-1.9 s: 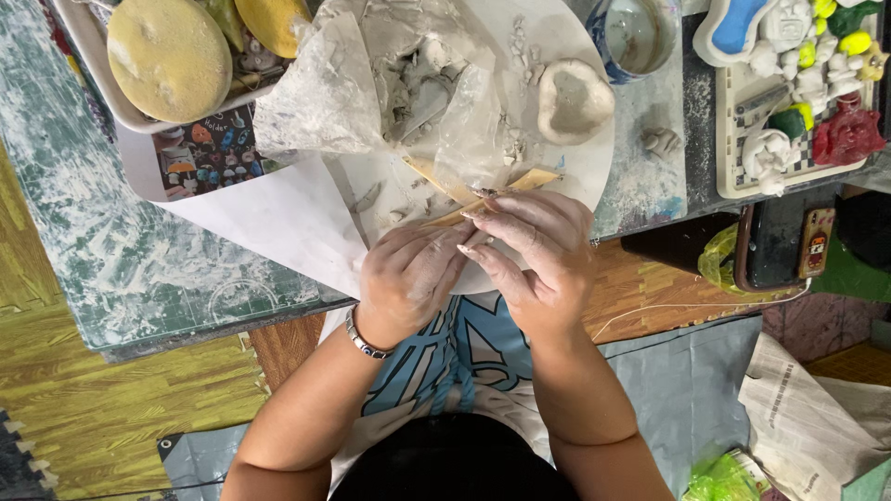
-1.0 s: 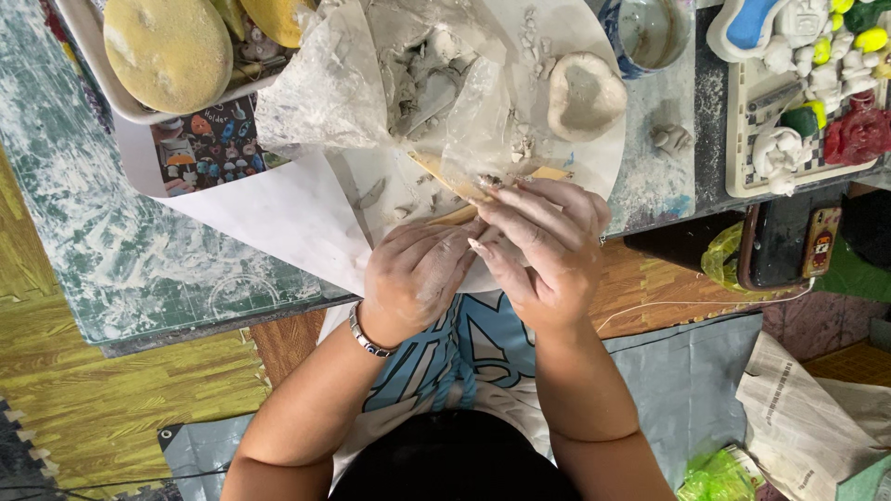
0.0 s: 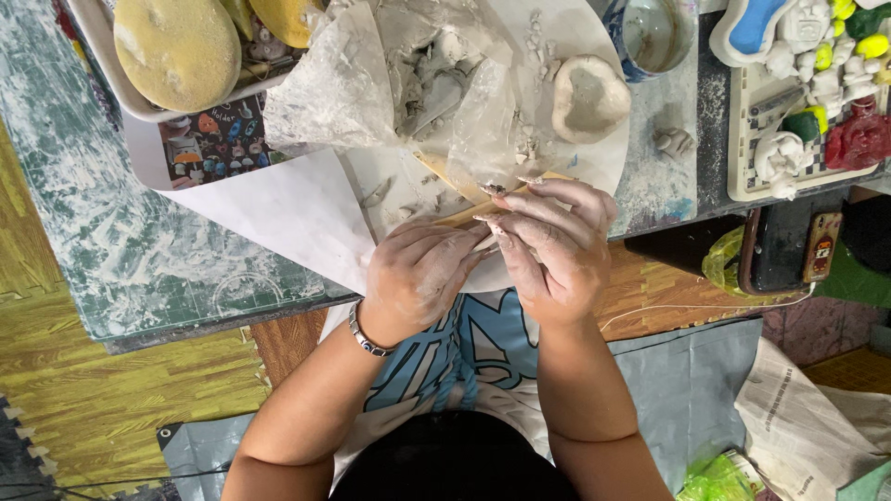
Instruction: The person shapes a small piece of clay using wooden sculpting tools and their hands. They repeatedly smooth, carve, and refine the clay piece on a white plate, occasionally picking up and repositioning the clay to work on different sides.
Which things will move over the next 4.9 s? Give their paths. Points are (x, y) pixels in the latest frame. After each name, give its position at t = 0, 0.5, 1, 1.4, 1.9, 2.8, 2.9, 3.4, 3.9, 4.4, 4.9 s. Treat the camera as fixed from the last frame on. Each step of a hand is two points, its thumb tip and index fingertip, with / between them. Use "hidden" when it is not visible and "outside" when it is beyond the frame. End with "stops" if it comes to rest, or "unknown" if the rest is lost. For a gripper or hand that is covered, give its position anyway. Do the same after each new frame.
small flat grey clay piece: (484, 242) (486, 241) (487, 237) (486, 240) (483, 247) (486, 252) (483, 252) (483, 249) (479, 249) (467, 235) (471, 246)
left hand: (478, 254)/(483, 225) (479, 253)/(479, 228) (478, 251)/(482, 221) (479, 249)/(480, 229) (475, 258)/(477, 235) (478, 269)/(479, 243) (478, 269)/(479, 243) (478, 267)/(481, 241) (481, 268)/(473, 248) (463, 265)/(466, 244) (462, 277)/(469, 267)
right hand: (493, 227)/(499, 214) (494, 223)/(499, 210) (497, 218)/(493, 205) (493, 225)/(505, 213) (486, 244)/(496, 214) (496, 252)/(496, 225) (491, 250)/(496, 230) (505, 245)/(502, 215) (489, 244)/(498, 230) (499, 245)/(503, 204) (484, 259)/(503, 227)

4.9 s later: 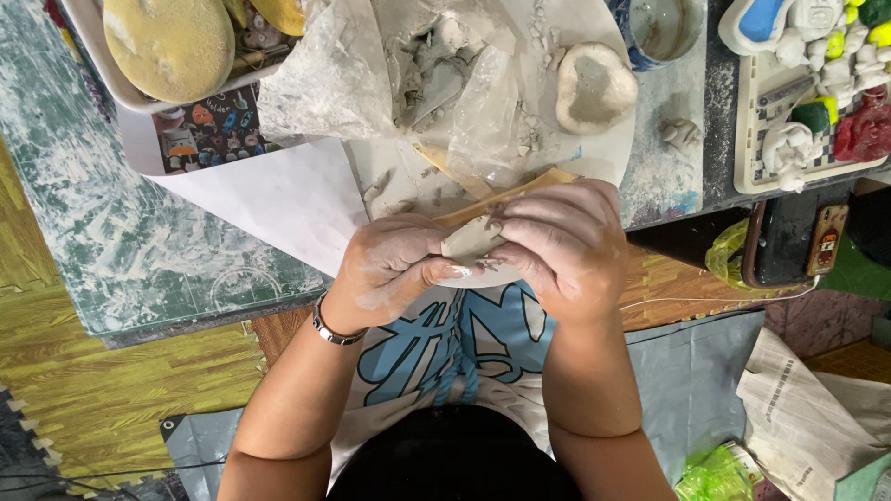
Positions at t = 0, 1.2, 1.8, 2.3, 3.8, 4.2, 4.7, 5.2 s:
small flat grey clay piece: (471, 239) (474, 244) (475, 253) stops
left hand: (462, 271)/(469, 261) (459, 267)/(464, 267) (453, 271)/(459, 277) (450, 269)/(454, 281) (447, 259)/(453, 273) (448, 265)/(454, 283) (452, 269)/(452, 285) (448, 263)/(454, 279)
right hand: (484, 253)/(503, 220) (483, 268)/(509, 233) (493, 271)/(503, 240) (477, 262)/(499, 245) (518, 262)/(526, 220) (484, 267)/(496, 242) (510, 261)/(510, 226) (491, 237)/(497, 214)

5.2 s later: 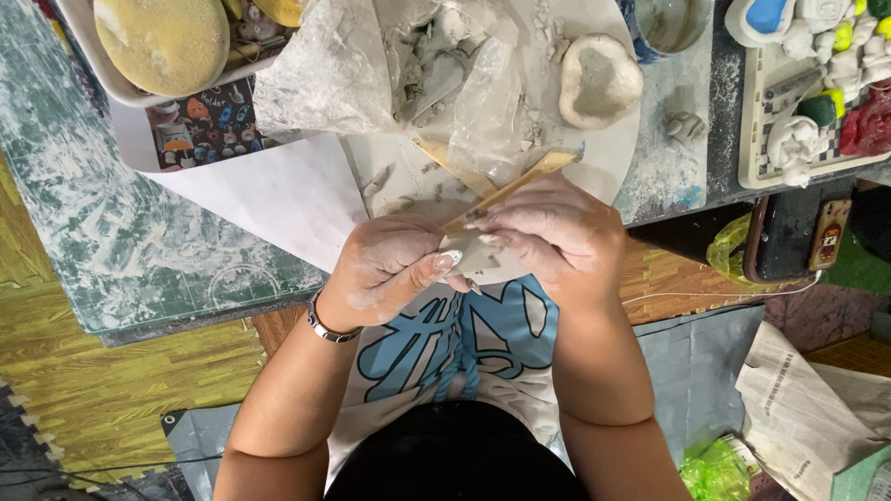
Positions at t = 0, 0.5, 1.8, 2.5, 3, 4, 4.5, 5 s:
small flat grey clay piece: (475, 253) (475, 250) (465, 224) (501, 221) (497, 235) (481, 243) (483, 243) (460, 246)
double-ended wooden sculpting tool: (510, 189) (510, 189) (510, 189) (510, 189) (510, 189) (510, 189) (510, 189) (461, 209)
printed photo collage paper sheet: (258, 178) (258, 178) (258, 178) (239, 196) (249, 240) (211, 234) stops
left hand: (450, 260)/(456, 276) (453, 257)/(460, 265) (463, 260)/(467, 233) (415, 279)/(364, 211) (239, 318)/(236, 317) (404, 323)/(400, 305) (424, 345)/(428, 327) (410, 345)/(409, 331)
right hand: (493, 233)/(500, 210) (497, 237)/(510, 215) (481, 241)/(493, 201) (524, 234)/(535, 207) (482, 243)/(499, 230) (472, 254)/(478, 236) (472, 268)/(479, 239) (449, 267)/(449, 238)

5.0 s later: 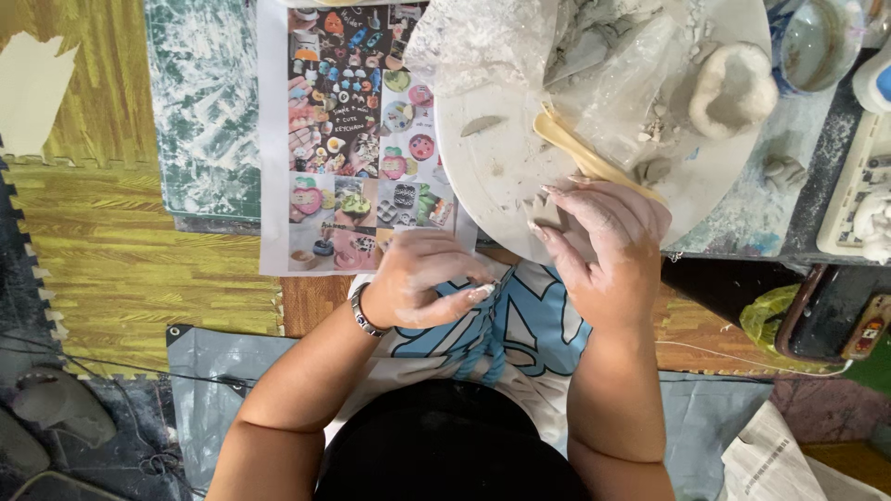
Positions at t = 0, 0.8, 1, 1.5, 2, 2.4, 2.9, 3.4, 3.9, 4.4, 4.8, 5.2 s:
double-ended wooden sculpting tool: (596, 163) (590, 157) (585, 161) (598, 155) (603, 140) stops
wooden sculpting knife: (597, 156) (597, 156) (597, 156) (597, 156) (609, 168) (616, 185) (619, 180) (585, 216) (560, 195) (577, 209) (568, 213) (564, 210)
left hand: (482, 292)/(484, 278) (545, 234)/(540, 171) (546, 233)/(538, 168) (541, 234)/(537, 162) (541, 233)/(538, 160) (538, 234)/(540, 162) (537, 236)/(530, 150) (534, 234)/(541, 161) (534, 238)/(527, 153) (536, 238)/(527, 147) (536, 239)/(537, 156) (535, 242)/(539, 158)
right hand: (541, 228)/(556, 196) (589, 205)/(643, 183) (587, 201)/(628, 177) (627, 184)/(642, 173) (574, 208)/(633, 171) (604, 215)/(639, 183) (612, 214)/(630, 168) (608, 263)/(597, 212) (545, 228)/(565, 178) (597, 254)/(595, 208) (601, 265)/(585, 213) (595, 261)/(581, 210)

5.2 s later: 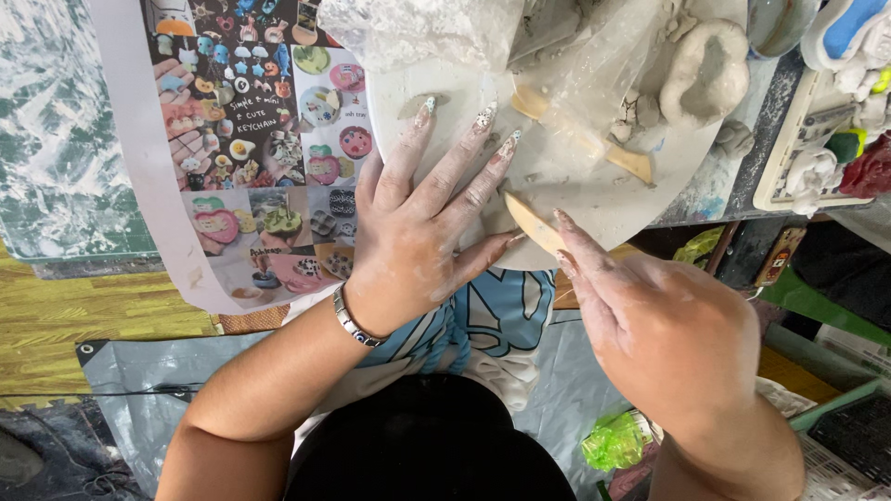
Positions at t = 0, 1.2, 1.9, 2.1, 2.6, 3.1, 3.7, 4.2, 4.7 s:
wooden sculpting knife: (546, 235) (536, 228) (546, 225) (542, 225) (539, 229) (537, 242) (520, 236) (539, 239) (582, 162)
left hand: (504, 243)/(508, 154) (500, 240)/(503, 157) (501, 242)/(509, 155) (501, 241)/(511, 157) (503, 238)/(509, 154) (501, 240)/(506, 153) (495, 240)/(503, 153) (498, 241)/(502, 153) (503, 246)/(509, 188)
right hand: (574, 272)/(559, 219) (596, 269)/(580, 231) (589, 254)/(564, 202) (586, 254)/(562, 202) (584, 260)/(561, 212) (574, 281)/(559, 230) (557, 284)/(534, 224) (567, 282)/(554, 229) (586, 200)/(610, 142)

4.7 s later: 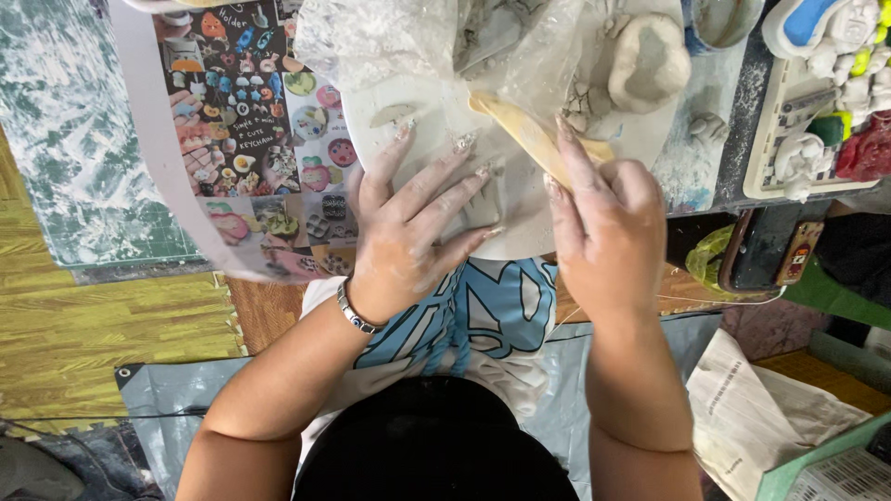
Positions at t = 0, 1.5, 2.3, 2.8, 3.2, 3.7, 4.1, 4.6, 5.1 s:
small flat grey clay piece: (483, 202) (528, 225) (462, 195) (482, 210) (490, 216) (487, 217) (485, 225) stops
wooden sculpting knife: (546, 153) (525, 135) (525, 135) (526, 163) (579, 202) (597, 204) (600, 199) (592, 197) (587, 203)
left hand: (483, 235)/(478, 178) (487, 254)/(508, 226) (456, 262)/(427, 193) (488, 280)/(491, 224) (491, 245)/(472, 189) (492, 236)/(479, 183) (494, 240)/(485, 185) stops
right hand: (553, 187)/(564, 131) (558, 237)/(518, 174) (494, 234)/(478, 235) (523, 201)/(558, 173) (593, 217)/(626, 195) (570, 181)/(556, 198) (577, 174)/(556, 205) (566, 174)/(545, 206) (561, 174)/(540, 207)

